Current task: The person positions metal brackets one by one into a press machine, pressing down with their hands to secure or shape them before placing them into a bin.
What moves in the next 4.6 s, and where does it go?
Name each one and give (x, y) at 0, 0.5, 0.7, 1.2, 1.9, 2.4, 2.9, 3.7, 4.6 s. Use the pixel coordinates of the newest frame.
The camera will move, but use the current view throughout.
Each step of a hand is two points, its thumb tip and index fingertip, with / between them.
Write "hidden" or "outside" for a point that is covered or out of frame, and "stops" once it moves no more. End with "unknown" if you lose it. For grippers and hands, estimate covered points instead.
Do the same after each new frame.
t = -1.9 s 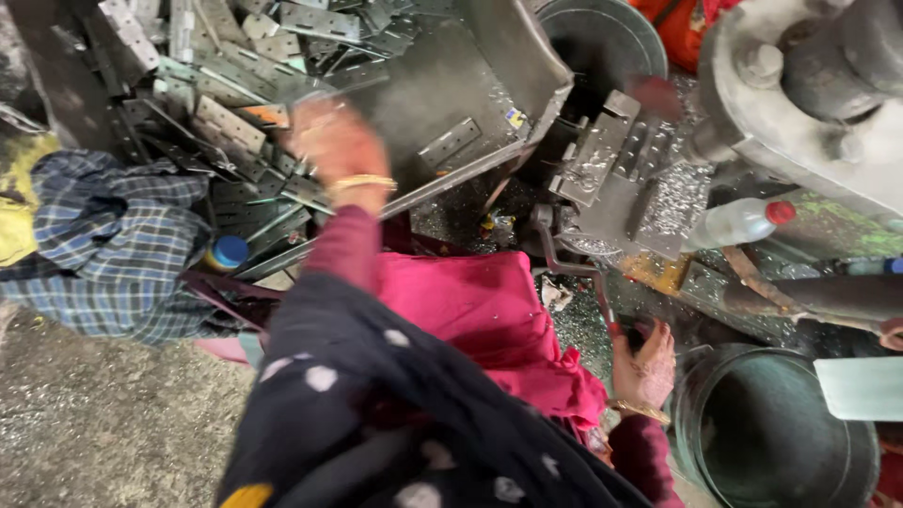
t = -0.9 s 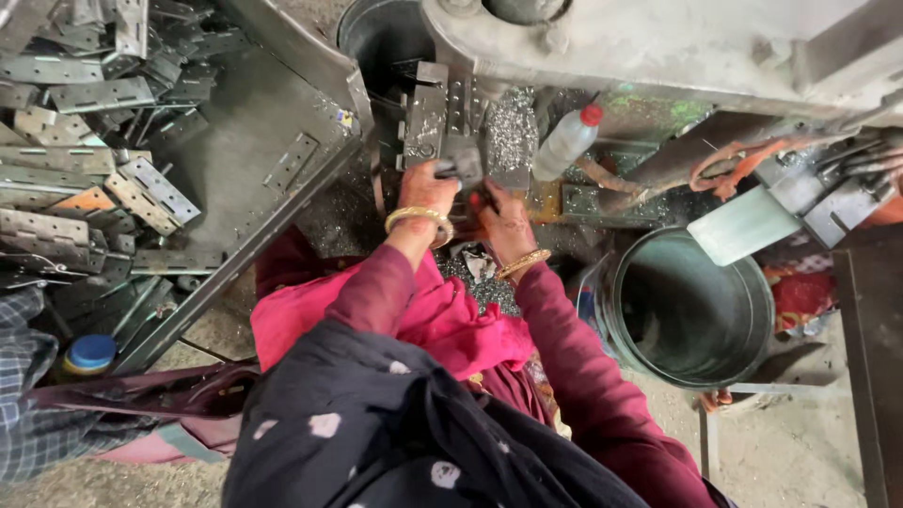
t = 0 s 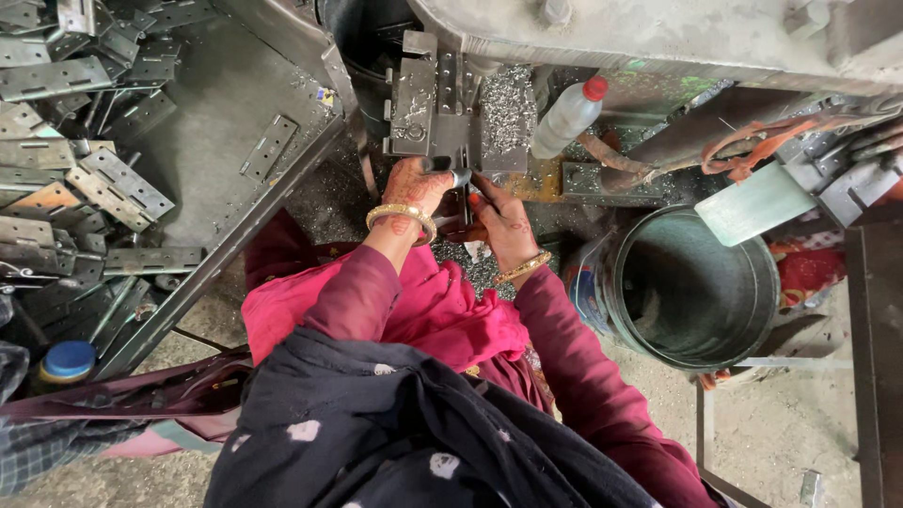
bent metal lever handle: (466, 214) (483, 244) (493, 233) (487, 251) (502, 244) (484, 231) (489, 238) (487, 242) (495, 246)
steel hinge bracket: (450, 147) (450, 149) (453, 126) (453, 105) (460, 75) (462, 162) (454, 155) (451, 116) (456, 90)
left hand: (453, 176)/(440, 180) (454, 176)/(448, 153) (459, 167)/(456, 164) (459, 144)/(459, 130) (464, 118)/(464, 105) (456, 199)/(456, 178) (461, 178)/(458, 170) (456, 152)/(456, 143) (470, 127)/(463, 122)
right hand: (475, 202)/(466, 179) (500, 274)/(521, 254) (503, 271)/(520, 263) (504, 285)/(518, 279) (505, 281)/(521, 277) (501, 260)/(533, 231) (488, 269)/(526, 241) (497, 282)/(519, 264) (498, 286)/(525, 265)

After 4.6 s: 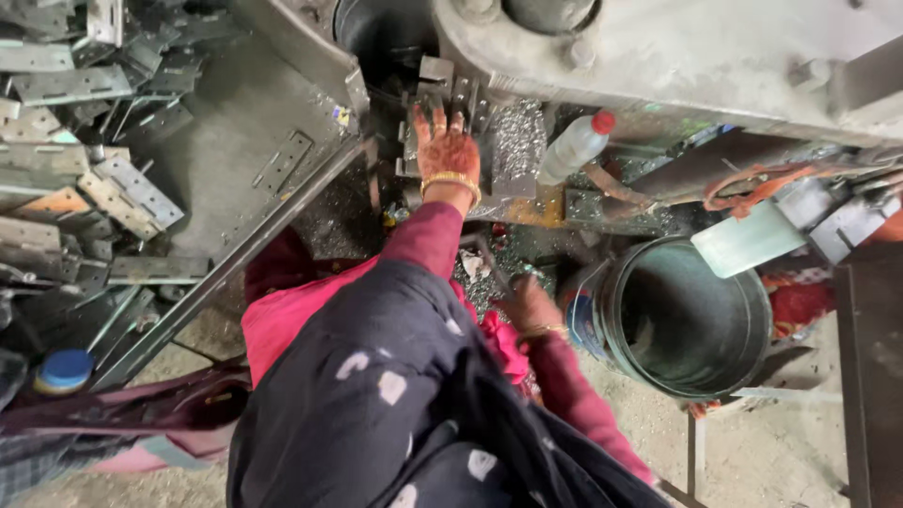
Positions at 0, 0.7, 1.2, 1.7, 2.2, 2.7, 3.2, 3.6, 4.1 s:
shiny steel hinge bracket: (131, 196) (131, 196) (134, 157) (464, 165) (463, 146) (461, 134) (472, 117) (473, 105) (466, 91)
left hand: (472, 145)/(465, 139) (395, 148)/(389, 120) (178, 162)/(177, 159) (464, 191)/(460, 180) (461, 182)/(461, 165) (457, 173)/(453, 163) (466, 155)/(461, 140) (471, 143)/(470, 129) (461, 147)/(462, 126)
right hand: (492, 301)/(519, 280) (497, 298)/(520, 274) (493, 283)/(521, 259) (489, 292)/(515, 267) (491, 294)/(515, 281) (493, 293)/(510, 283) (490, 306)/(508, 298) (490, 300)/(510, 289) (487, 300)/(516, 277)

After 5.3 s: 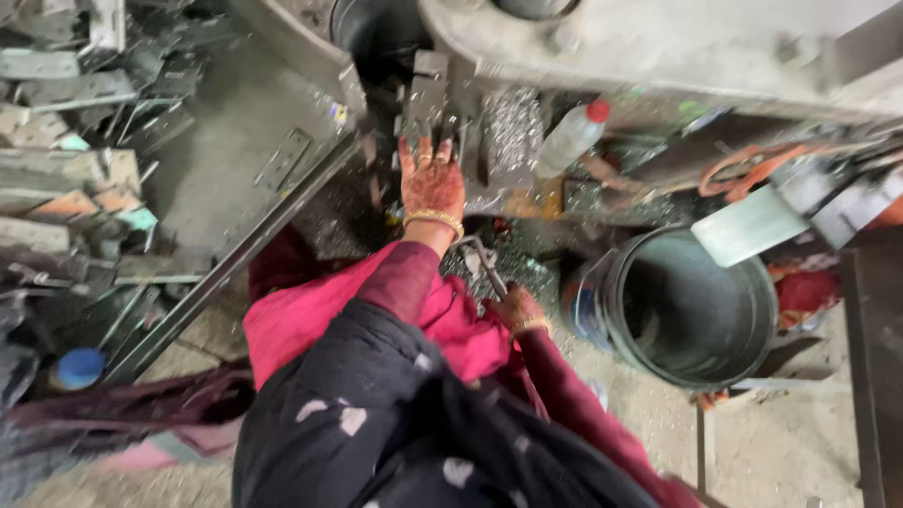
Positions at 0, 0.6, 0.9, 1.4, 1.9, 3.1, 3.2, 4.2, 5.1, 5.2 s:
bent metal lever handle: (484, 260) (477, 265) (489, 253) (489, 254) (436, 233) (492, 242) (490, 247) (491, 257) (486, 265) (485, 254)
shiny steel hinge bracket: (451, 141) (446, 117) (454, 108) hidden hidden hidden hidden hidden hidden hidden
dark steel hinge bracket: (281, 159) (281, 159) (281, 159) (257, 159) (278, 166) (452, 155) (456, 155) (460, 124) (461, 97) (457, 94)
left hand: (453, 166)/(453, 151) (452, 152)/(448, 138) (455, 152)/(451, 139) (319, 172)/(297, 144) (267, 186)/(253, 168) (455, 177)/(445, 160) (458, 186)/(450, 177) (458, 165)/(455, 156) (460, 134)/(457, 121) (453, 150)/(453, 138)
right hand: (489, 298)/(508, 293) (485, 302)/(499, 302) (491, 302)/(515, 284) (512, 289)/(542, 262) (423, 249)/(446, 208) (500, 266)/(519, 236) (497, 280)/(516, 251) (493, 298)/(513, 289) (483, 302)/(503, 292) (491, 294)/(522, 265)

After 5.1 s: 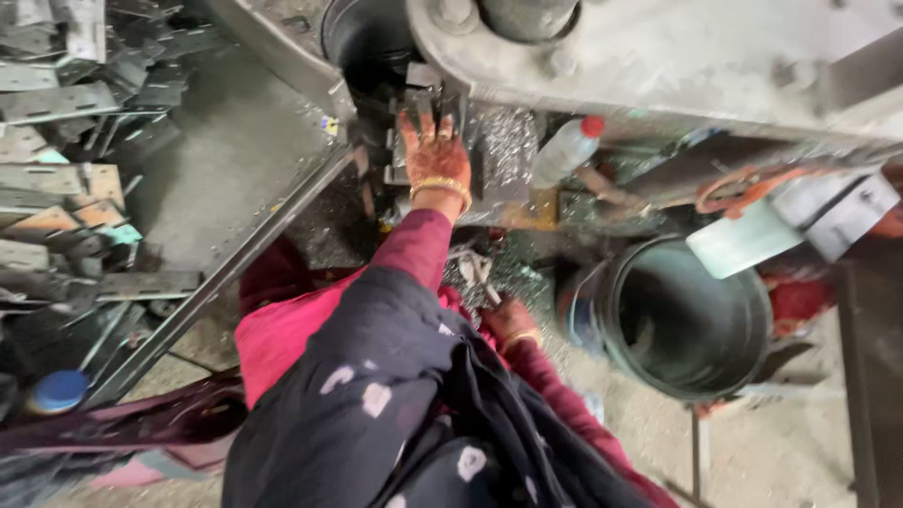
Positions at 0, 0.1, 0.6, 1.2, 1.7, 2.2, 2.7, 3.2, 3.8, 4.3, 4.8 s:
bent metal lever handle: (478, 270) (477, 259) (477, 262) (483, 252) (480, 255) (475, 267) (479, 263) (475, 258) (460, 238) (456, 271) (473, 248)
dark steel hinge bracket: (450, 110) (444, 103) (450, 120) (448, 157) (449, 155) (445, 130) (449, 113) (413, 103) hidden hidden hidden
steel hinge bracket: hidden hidden hidden hidden hidden hidden hidden hidden outside (288, 197) (437, 164)
left hand: (451, 140)/(448, 126) (443, 156)/(444, 143) (470, 165)/(463, 157) (452, 186)/(442, 172) (437, 193)/(434, 186) (447, 165)/(443, 162) (448, 152)/(447, 139) (437, 133)/(430, 110) (53, 219)/outside (274, 221)/(269, 200) (434, 201)/(432, 170)
right hand: (476, 307)/(496, 296) (484, 300)/(515, 270) (489, 279)/(515, 254) (484, 275)/(518, 246) (478, 293)/(506, 277) (483, 300)/(500, 294) (476, 305)/(499, 295) (482, 295)/(503, 277) (478, 272)/(510, 246) (463, 286)/(476, 268) (485, 262)/(514, 231)

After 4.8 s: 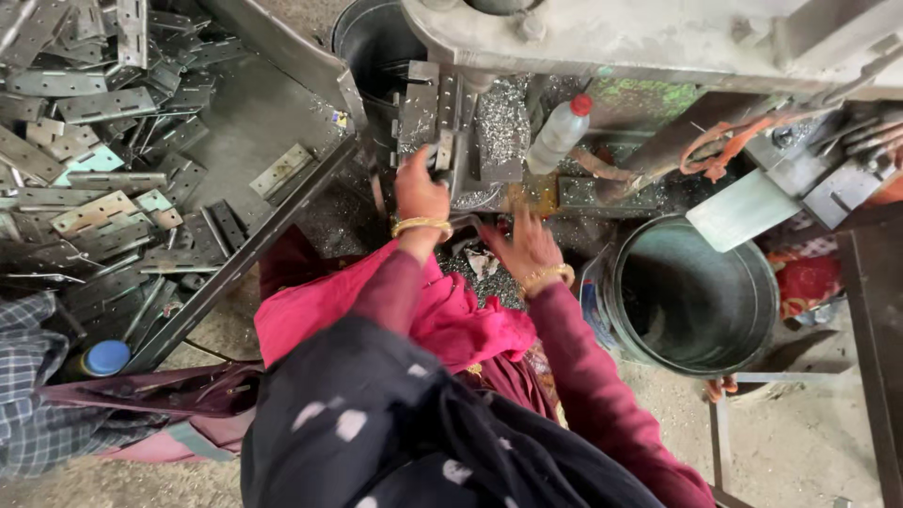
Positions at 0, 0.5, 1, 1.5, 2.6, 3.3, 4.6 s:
bent metal lever handle: (480, 226) (496, 249) (496, 249) (498, 252) (556, 303) (490, 246) (490, 246)
steel hinge bracket: (444, 148) (460, 134) (460, 129) (459, 115) (538, 200) (460, 147) (447, 114)
left hand: (442, 181)/(440, 154) (466, 164)/(459, 155) (458, 161)/(459, 147) (460, 146)/(461, 131) (545, 250)/(550, 232) (453, 171)/(451, 150) (453, 155)/(451, 143)
right hand: (491, 237)/(517, 210) (491, 272)/(520, 258) (495, 283)/(518, 274) (498, 285)/(518, 267) (571, 327)/(602, 307) (492, 275)/(518, 261) (493, 287)/(517, 281)

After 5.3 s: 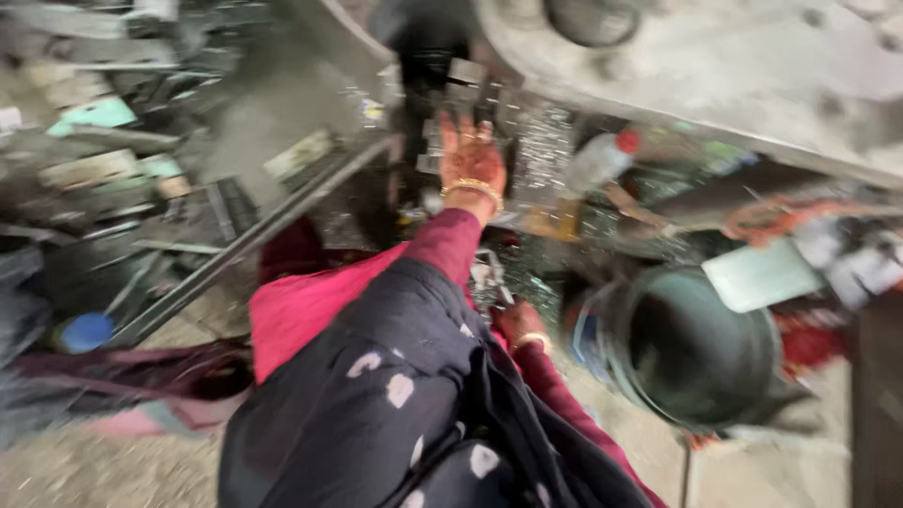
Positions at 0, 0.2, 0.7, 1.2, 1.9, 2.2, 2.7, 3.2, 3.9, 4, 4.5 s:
bent metal lever handle: (497, 274) (499, 261) (500, 248) (498, 221) (502, 272) (498, 267) (501, 267) (490, 278) (495, 264) (495, 265) (489, 267)
pale steel hinge bracket: (299, 157) (299, 157) (364, 151) (470, 170) (488, 161) (491, 143) (489, 128) (487, 112) (494, 127) (492, 146) (483, 139)
left hand: (490, 151)/(488, 128) (408, 149)/(403, 121) (355, 174)/(345, 150) (456, 194)/(454, 162) (484, 189)/(480, 174) (486, 186)/(482, 169) (482, 170)/(479, 158) (487, 152)/(487, 136) (510, 172)/(508, 166) (505, 178)/(504, 169) (477, 177)/(473, 162)
right hand: (496, 306)/(514, 303) (498, 311)/(515, 306) (492, 268)/(515, 246) (494, 238)/(535, 199) (498, 299)/(528, 292) (495, 311)/(514, 308) (492, 308)/(514, 301) (493, 309)/(512, 304) (502, 285)/(531, 270) (504, 287)/(525, 275) (487, 301)/(513, 294)

